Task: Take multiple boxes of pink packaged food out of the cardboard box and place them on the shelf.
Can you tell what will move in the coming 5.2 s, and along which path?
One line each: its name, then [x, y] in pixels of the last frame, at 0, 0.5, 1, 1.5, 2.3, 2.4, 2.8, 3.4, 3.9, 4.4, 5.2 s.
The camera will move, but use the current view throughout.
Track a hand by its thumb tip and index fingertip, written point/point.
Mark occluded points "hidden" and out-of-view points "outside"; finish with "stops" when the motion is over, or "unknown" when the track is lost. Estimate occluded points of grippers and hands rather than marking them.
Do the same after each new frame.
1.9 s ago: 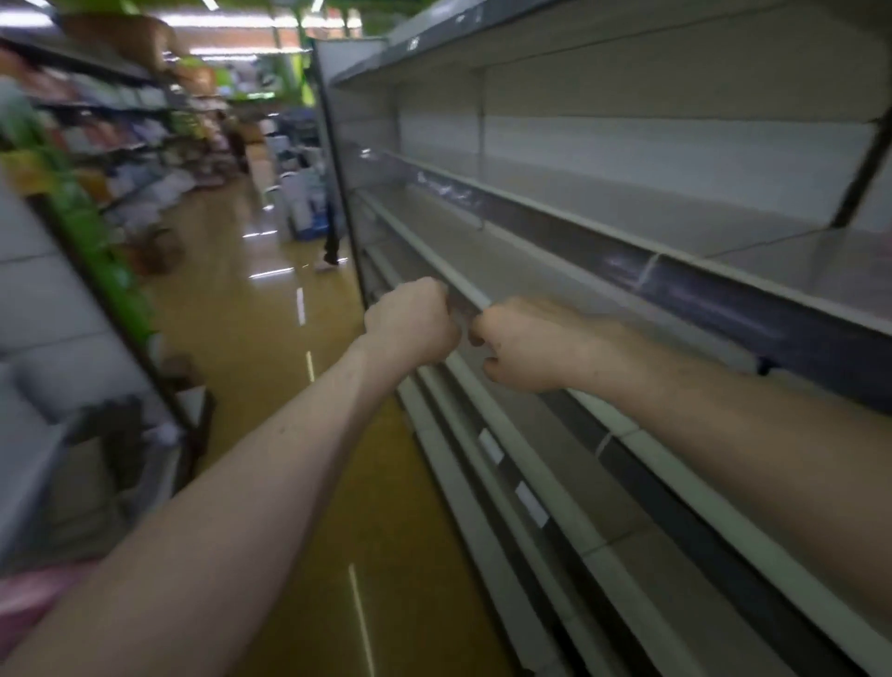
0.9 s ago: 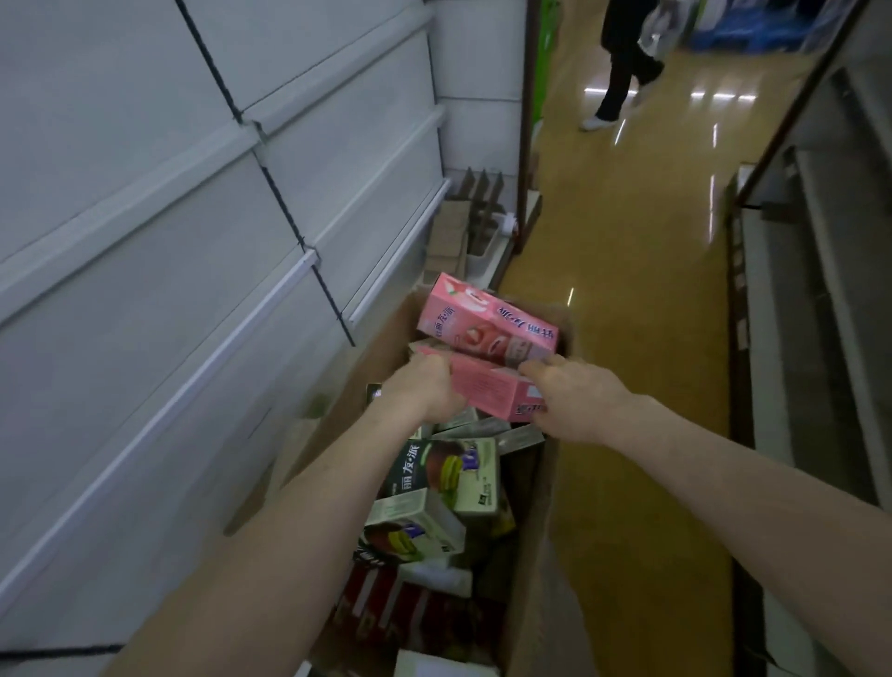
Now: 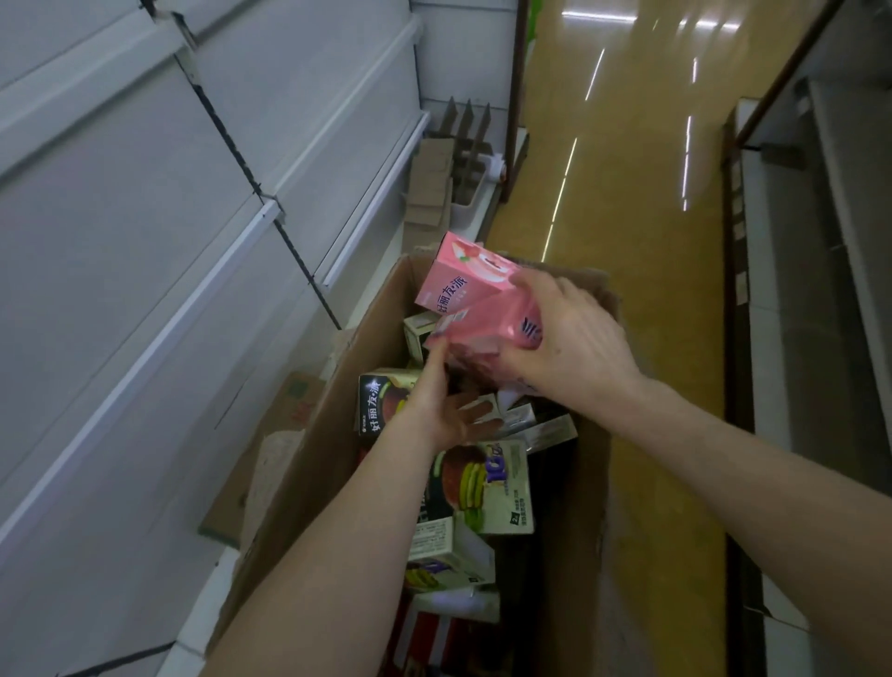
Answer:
pink strawberry pie box: [495, 332] [599, 340] outside hidden hidden hidden hidden hidden hidden hidden hidden
left hand: [463, 332]/[489, 370] [502, 334]/[494, 353] outside/[865, 239] unknown
right hand: [491, 340]/[510, 271] [663, 284]/[691, 277] outside unknown

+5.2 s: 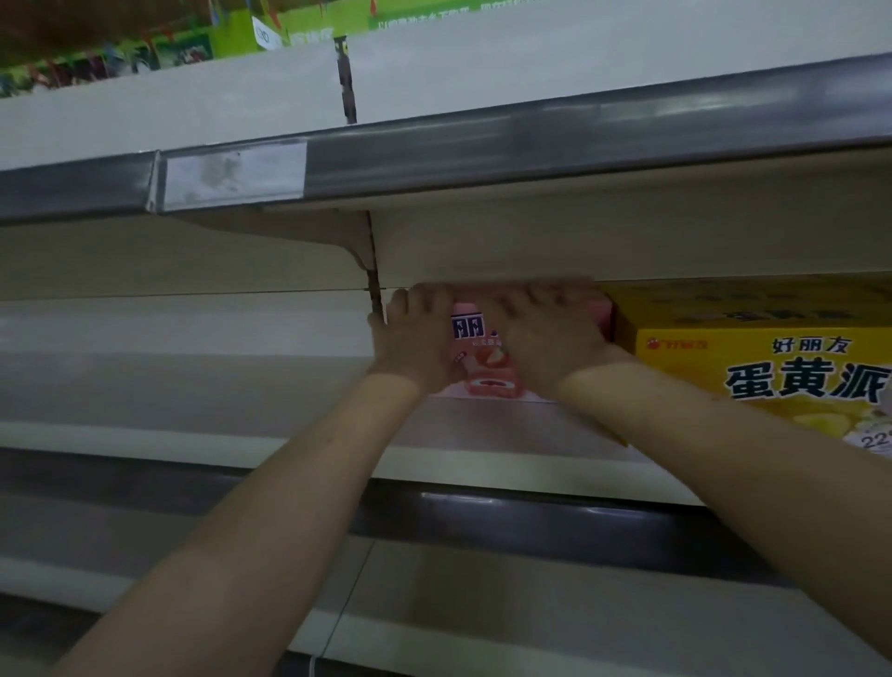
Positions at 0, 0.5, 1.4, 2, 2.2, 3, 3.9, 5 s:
pink strawberry pie box: [488, 349] [563, 407] stops
pink strawberry pie box: hidden hidden hidden hidden hidden hidden outside [277, 385]
left hand: [469, 364]/[445, 285] [374, 349]/[361, 335] unknown
right hand: [495, 345]/[487, 287] [426, 395]/[395, 372] unknown

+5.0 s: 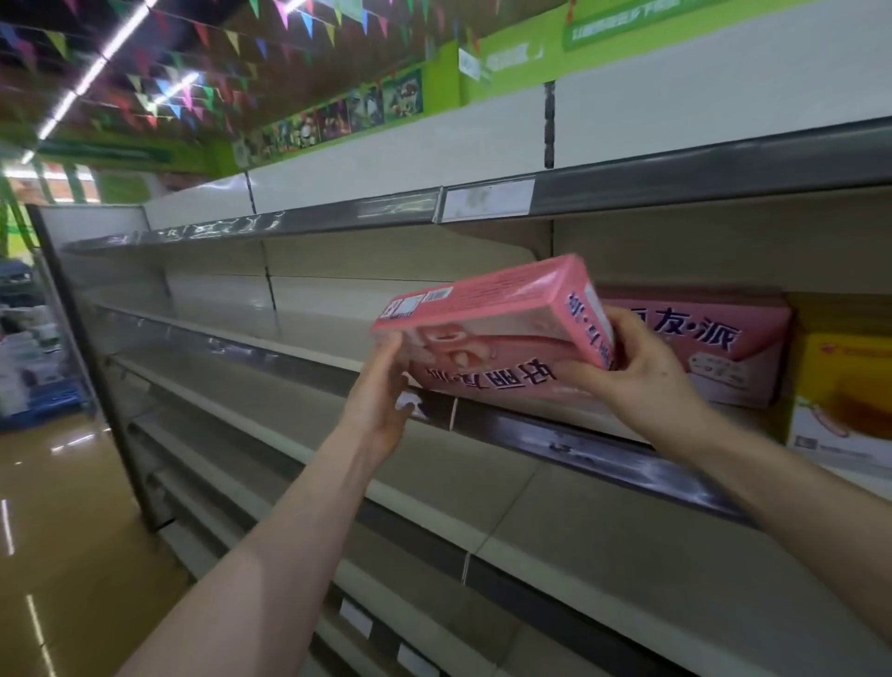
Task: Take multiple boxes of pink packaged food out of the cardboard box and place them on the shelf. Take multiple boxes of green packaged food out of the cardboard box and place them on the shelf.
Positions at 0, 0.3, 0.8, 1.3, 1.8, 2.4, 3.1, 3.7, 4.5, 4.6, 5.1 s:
pink strawberry pie box: [495, 332] [526, 344] [584, 346] [588, 360] [632, 366] [662, 361] [662, 356] hidden hidden hidden hidden
left hand: [409, 331]/[423, 344] [436, 334]/[439, 332] [485, 329]/[510, 349] [562, 337]/[575, 346] [581, 358]/[517, 333] [614, 360]/[553, 279] [571, 359]/[540, 308] outside unknown
right hand: [552, 368]/[569, 316] [607, 345]/[592, 346] [585, 322]/[576, 341] [615, 344]/[609, 349] [683, 380]/[661, 319] [732, 350]/[695, 289] [626, 371]/[612, 316] outside unknown

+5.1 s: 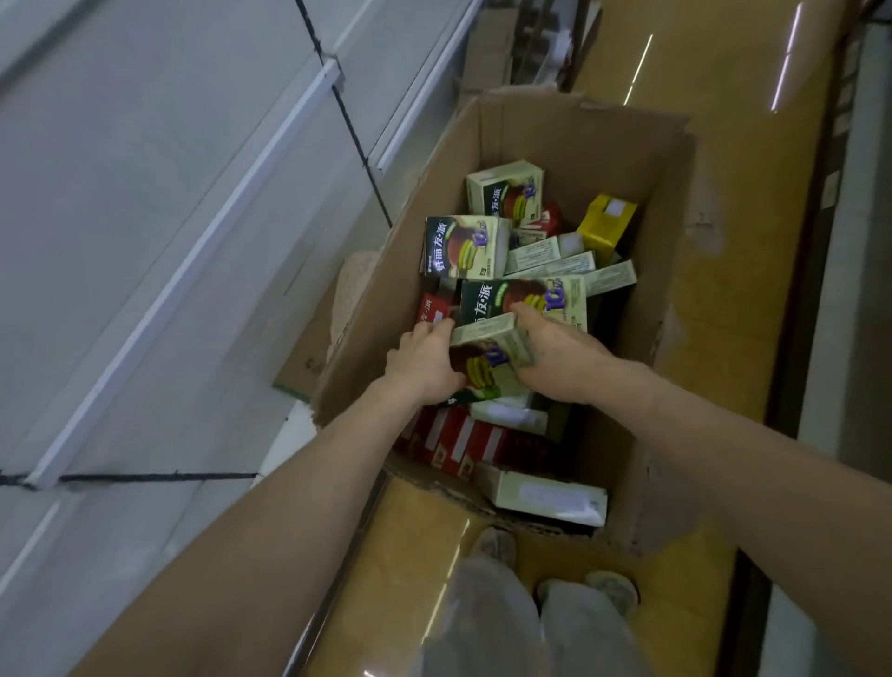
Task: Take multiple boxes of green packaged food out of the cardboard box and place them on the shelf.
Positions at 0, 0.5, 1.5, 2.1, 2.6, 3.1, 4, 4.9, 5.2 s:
green and cream pie box: [485, 357] [483, 381] [843, 181] hidden hidden hidden hidden hidden hidden
green and cream pie box: [527, 303] [523, 309] outside hidden hidden hidden hidden hidden hidden
left hand: [467, 377]/[448, 316] [478, 379]/[470, 370] [802, 153]/[786, 176] unknown
right hand: [519, 369]/[512, 302] [565, 324]/[587, 290] outside unknown

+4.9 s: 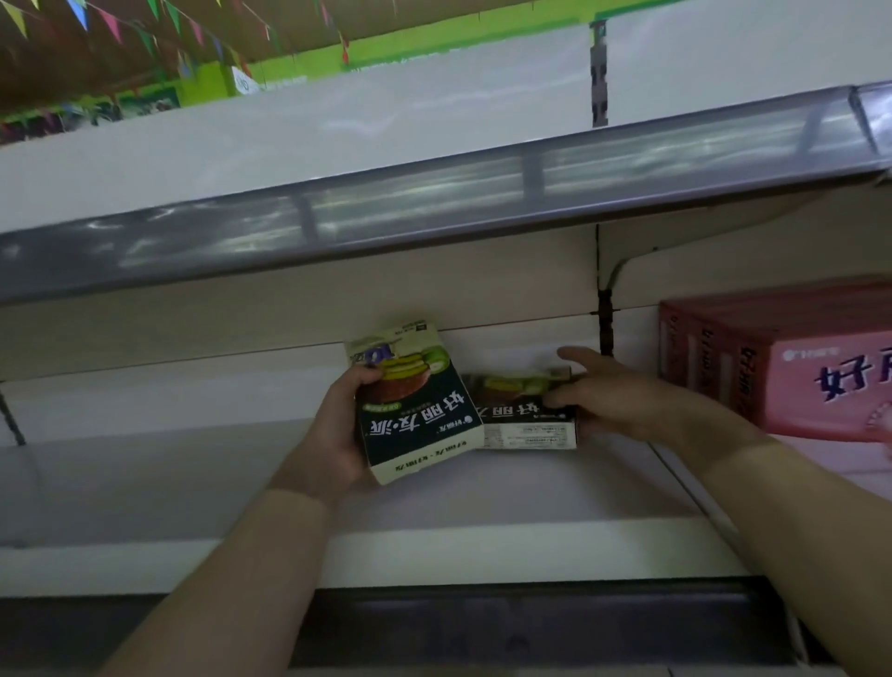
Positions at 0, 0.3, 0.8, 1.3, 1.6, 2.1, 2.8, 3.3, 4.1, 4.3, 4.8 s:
green and cream pie box: [414, 401] [418, 402] [433, 382] [468, 407] [464, 392] [530, 397] [561, 394] [535, 358] [575, 380] [558, 354] [586, 390]
green and cream pie box: [519, 409] [522, 394] [514, 347] [547, 362] [558, 355] [604, 365] [626, 378] [649, 391] stops
left hand: [391, 372]/[419, 376] [394, 373]/[422, 374] [413, 355]/[438, 366] [447, 385]/[474, 371] [442, 371]/[470, 361] [509, 369]/[533, 372] [518, 381]/[533, 399] [468, 357]/[504, 378] [564, 423]/[557, 400] [512, 361]/[497, 340] [549, 416]/[516, 333]
right hand: [542, 407]/[548, 356] [552, 412]/[543, 356] [525, 339]/[538, 339] [511, 365]/[511, 357] [538, 340]/[536, 318] [589, 346]/[573, 316] [609, 314]/[596, 312] [591, 334]/[587, 314] [583, 337]/[597, 305] [604, 328]/[617, 306] [614, 396]/[608, 320]

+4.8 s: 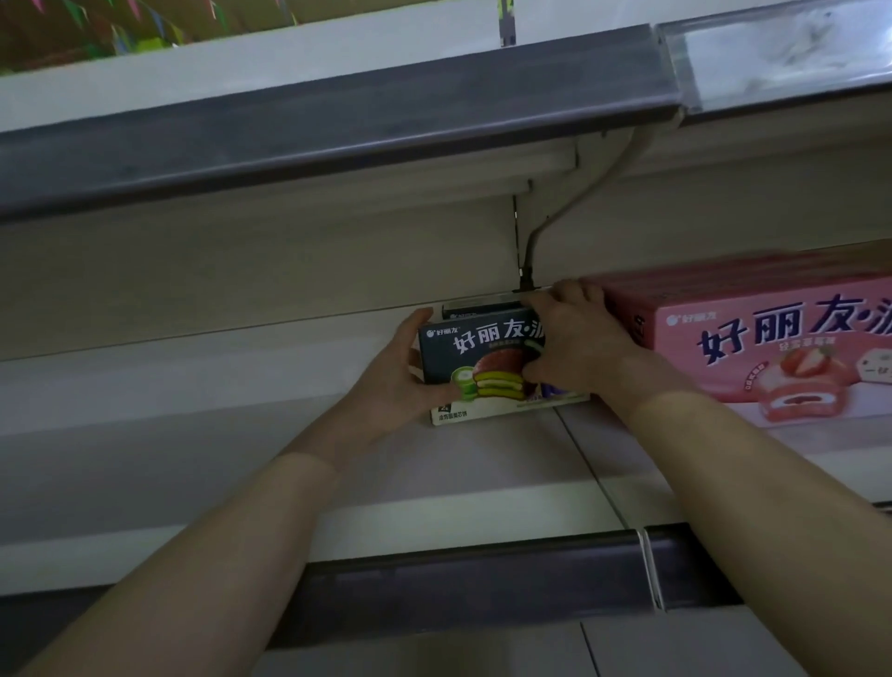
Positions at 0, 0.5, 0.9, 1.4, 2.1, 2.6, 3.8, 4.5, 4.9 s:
green and cream pie box: [495, 363] [512, 354] [509, 348] [505, 347] [512, 348] [517, 348] [463, 373] hidden hidden
left hand: [463, 392]/[434, 310] [485, 367]/[449, 305] [487, 363]/[445, 297] [498, 369]/[441, 285] [490, 355]/[455, 288] [488, 359]/[470, 299] [712, 431]/[753, 426] unknown
right hand: [528, 369]/[525, 295] [547, 336]/[542, 289] [529, 353]/[531, 288] [530, 368]/[514, 290] [521, 356]/[517, 289] [522, 360]/[520, 290] [811, 536]/[826, 509] unknown

